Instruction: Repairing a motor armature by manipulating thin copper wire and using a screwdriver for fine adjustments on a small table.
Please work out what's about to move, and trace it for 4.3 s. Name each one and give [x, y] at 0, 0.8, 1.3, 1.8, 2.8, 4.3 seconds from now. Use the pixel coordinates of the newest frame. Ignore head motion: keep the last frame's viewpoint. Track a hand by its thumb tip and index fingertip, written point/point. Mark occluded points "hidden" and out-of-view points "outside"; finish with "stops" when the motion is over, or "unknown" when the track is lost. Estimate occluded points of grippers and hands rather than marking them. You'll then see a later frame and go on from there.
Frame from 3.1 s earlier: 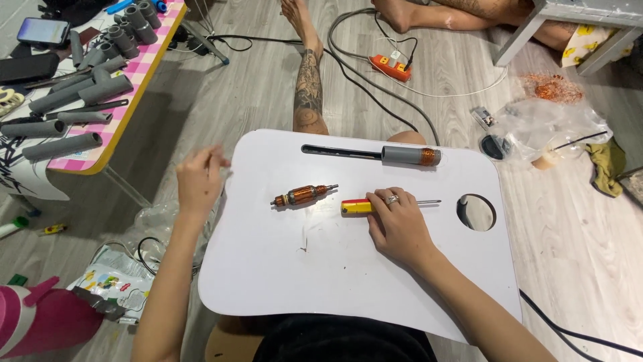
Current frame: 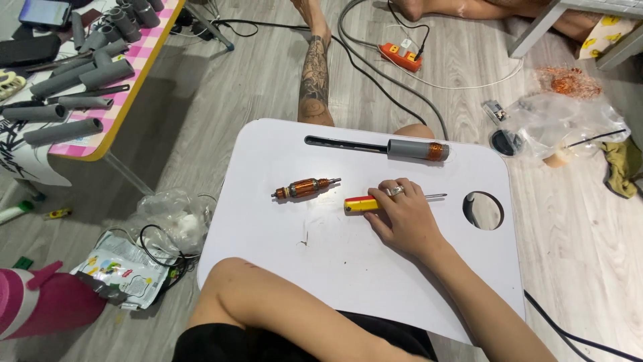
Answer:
copper-wound motor armature: [305, 188] [327, 186] [332, 186] [327, 171] [329, 178] [335, 219]
grey pipe with copper coil: [418, 151] [418, 151] [418, 151] [418, 151] [414, 155] [406, 167]
left hand: outside [328, 193]/[331, 176] [323, 194]/[334, 175] [324, 183]/[337, 165] [319, 184]/[339, 161] [332, 195]/[329, 202]
right hand: [367, 213]/[368, 192] [380, 209]/[372, 189] [380, 214]/[367, 198] [437, 165]/[453, 133] [427, 172]/[433, 149] [393, 215]/[398, 195]

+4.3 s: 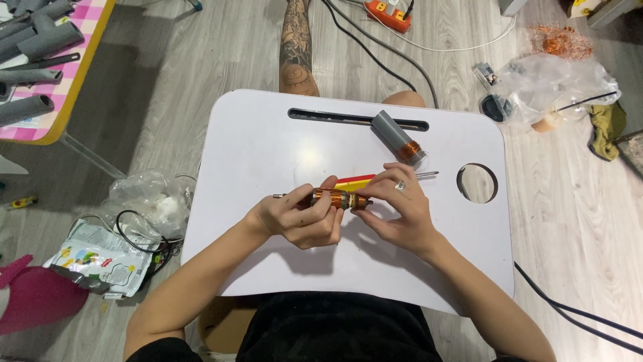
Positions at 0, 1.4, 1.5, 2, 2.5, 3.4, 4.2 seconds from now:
copper-wound motor armature: [323, 199] [315, 163] [324, 163] [302, 163] stops
grey pipe with copper coil: [398, 139] [411, 144] [417, 152] [386, 187] [374, 200] stops
left hand: [319, 174]/[316, 182] [329, 176]/[331, 151] [330, 165]/[335, 155] [353, 192]/[355, 186] [369, 209]/[366, 191] [362, 199]/[361, 197] [363, 204]/[364, 194]
right hand: [385, 191]/[391, 170] [408, 159]/[418, 139] [402, 165]/[418, 145] [373, 186]/[384, 168] [356, 202]/[366, 178] [364, 199]/[364, 172] [366, 210]/[364, 170]

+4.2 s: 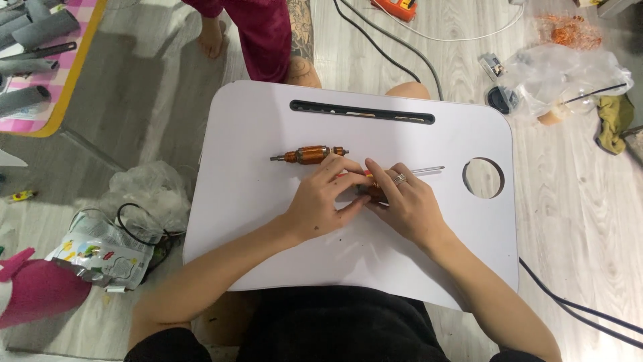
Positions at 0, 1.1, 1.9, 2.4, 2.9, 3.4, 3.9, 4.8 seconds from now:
grey pipe with copper coil: [375, 191] [385, 184] [387, 190] [390, 188] [390, 188] [391, 187] [390, 191] [394, 186]
thin copper wire: hidden hidden [361, 169] [362, 167] [360, 166] [358, 165] [356, 164] [363, 150]
left hand: [368, 194]/[370, 184] [367, 191]/[362, 157] [352, 172]/[355, 168] [343, 161]/[349, 158] [353, 183]/[358, 178] [349, 174]/[353, 176] [342, 166]/[349, 162] [352, 175]/[349, 171]
right hand: [370, 200]/[370, 159] [367, 191]/[373, 161] [366, 198]/[370, 162] [369, 191]/[369, 161] [371, 190]/[370, 160] [374, 195]/[370, 161] [383, 203]/[375, 160] [405, 173]/[382, 150]

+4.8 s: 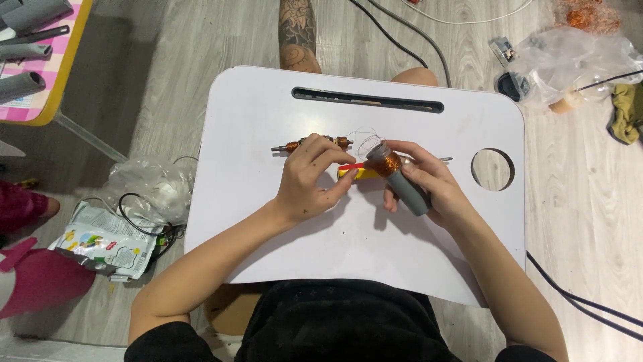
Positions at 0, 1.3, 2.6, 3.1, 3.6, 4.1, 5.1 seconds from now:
grey pipe with copper coil: [399, 180] [390, 184] [383, 188] [381, 188] [378, 191] [374, 189] [371, 188]
thin copper wire: [367, 143] [359, 149] [355, 153] [354, 151] [356, 146] [360, 140] [363, 144]
left hand: [355, 169]/[353, 165] [339, 146]/[339, 140] [356, 181]/[355, 182] [354, 173]/[353, 176] [355, 176]/[353, 176] [353, 173]/[354, 168] [351, 168]/[349, 166]
right hand: [410, 166]/[386, 143] [391, 183]/[380, 147] [384, 186]/[374, 153] [382, 187]/[371, 154] [375, 192]/[371, 148] [366, 194]/[369, 149] [362, 197]/[363, 152]

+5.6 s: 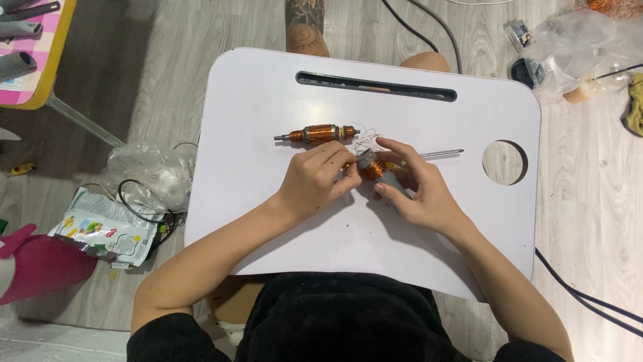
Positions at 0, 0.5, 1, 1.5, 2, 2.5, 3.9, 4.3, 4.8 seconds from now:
grey pipe with copper coil: [384, 177] [392, 179] [395, 175] [397, 173] [394, 173] [389, 179] [402, 165] [428, 147] [441, 124]
thin copper wire: [366, 140] [366, 144] [367, 148] [371, 143] [370, 139] [370, 139] [381, 131] [368, 116] [364, 94]
left hand: [358, 161]/[351, 161] [357, 178]/[356, 179] [360, 167]/[358, 168] [359, 161]/[363, 162] [353, 155]/[353, 150] [352, 157]/[356, 156] [322, 130]/[325, 137] [281, 96]/[270, 106] [226, 96]/[214, 60]
right hand: [374, 189]/[376, 139] [384, 192]/[386, 141] [385, 185]/[391, 137] [389, 182]/[394, 134] [386, 184]/[396, 131] [380, 189]/[386, 134] [393, 173]/[392, 144] [419, 153]/[420, 117] [441, 138]/[443, 97]

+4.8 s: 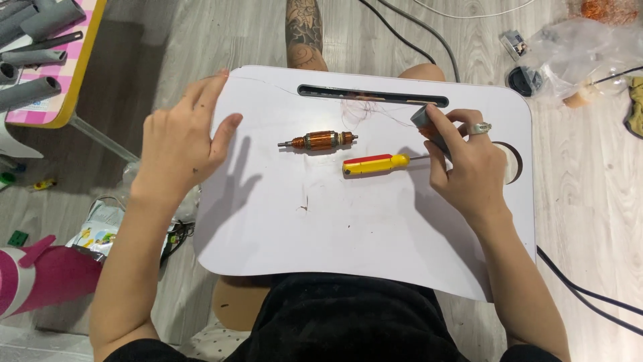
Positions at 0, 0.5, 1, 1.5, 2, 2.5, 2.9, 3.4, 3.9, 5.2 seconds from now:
grey pipe with copper coil: [433, 131] [428, 132] [460, 121] [462, 122] [430, 145] [449, 139] [451, 147] [444, 154] [451, 151] [434, 158]
thin copper wire: [359, 106] [347, 119] [387, 96] [388, 103] [386, 95] [364, 127] [379, 128] [370, 122] [382, 141] [368, 151]
left hand: [232, 111]/[221, 80] [238, 101]/[179, 27] [253, 132]/[286, 95] [241, 140]/[248, 75] [353, 156]/[366, 97] [361, 116]/[360, 124] [309, 77]/[339, 82] [360, 149]/[359, 100] [349, 141]/[369, 115] [363, 160]/[371, 144]
right hand: [434, 144]/[432, 105] [431, 146]/[426, 107] [456, 134]/[465, 94] [465, 128]/[465, 94] [440, 146]/[432, 116] [461, 140]/[452, 109] [469, 131]/[450, 109] [460, 138]/[438, 117] [468, 136]/[447, 115] [451, 149]/[437, 124]

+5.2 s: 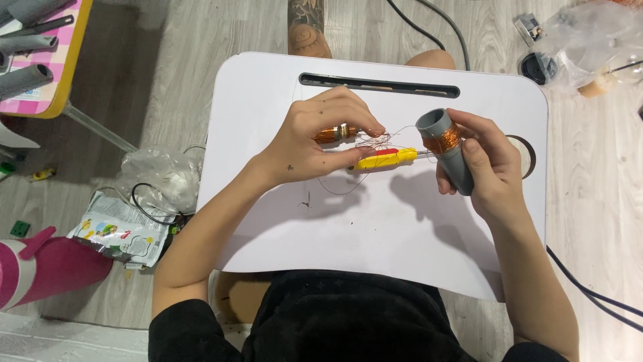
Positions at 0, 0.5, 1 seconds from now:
left hand: [368, 153]/[377, 136] [371, 149]/[373, 149] [367, 150]/[370, 152]
right hand: [465, 141]/[450, 113] [457, 151]/[459, 117] [437, 178]/[447, 121]

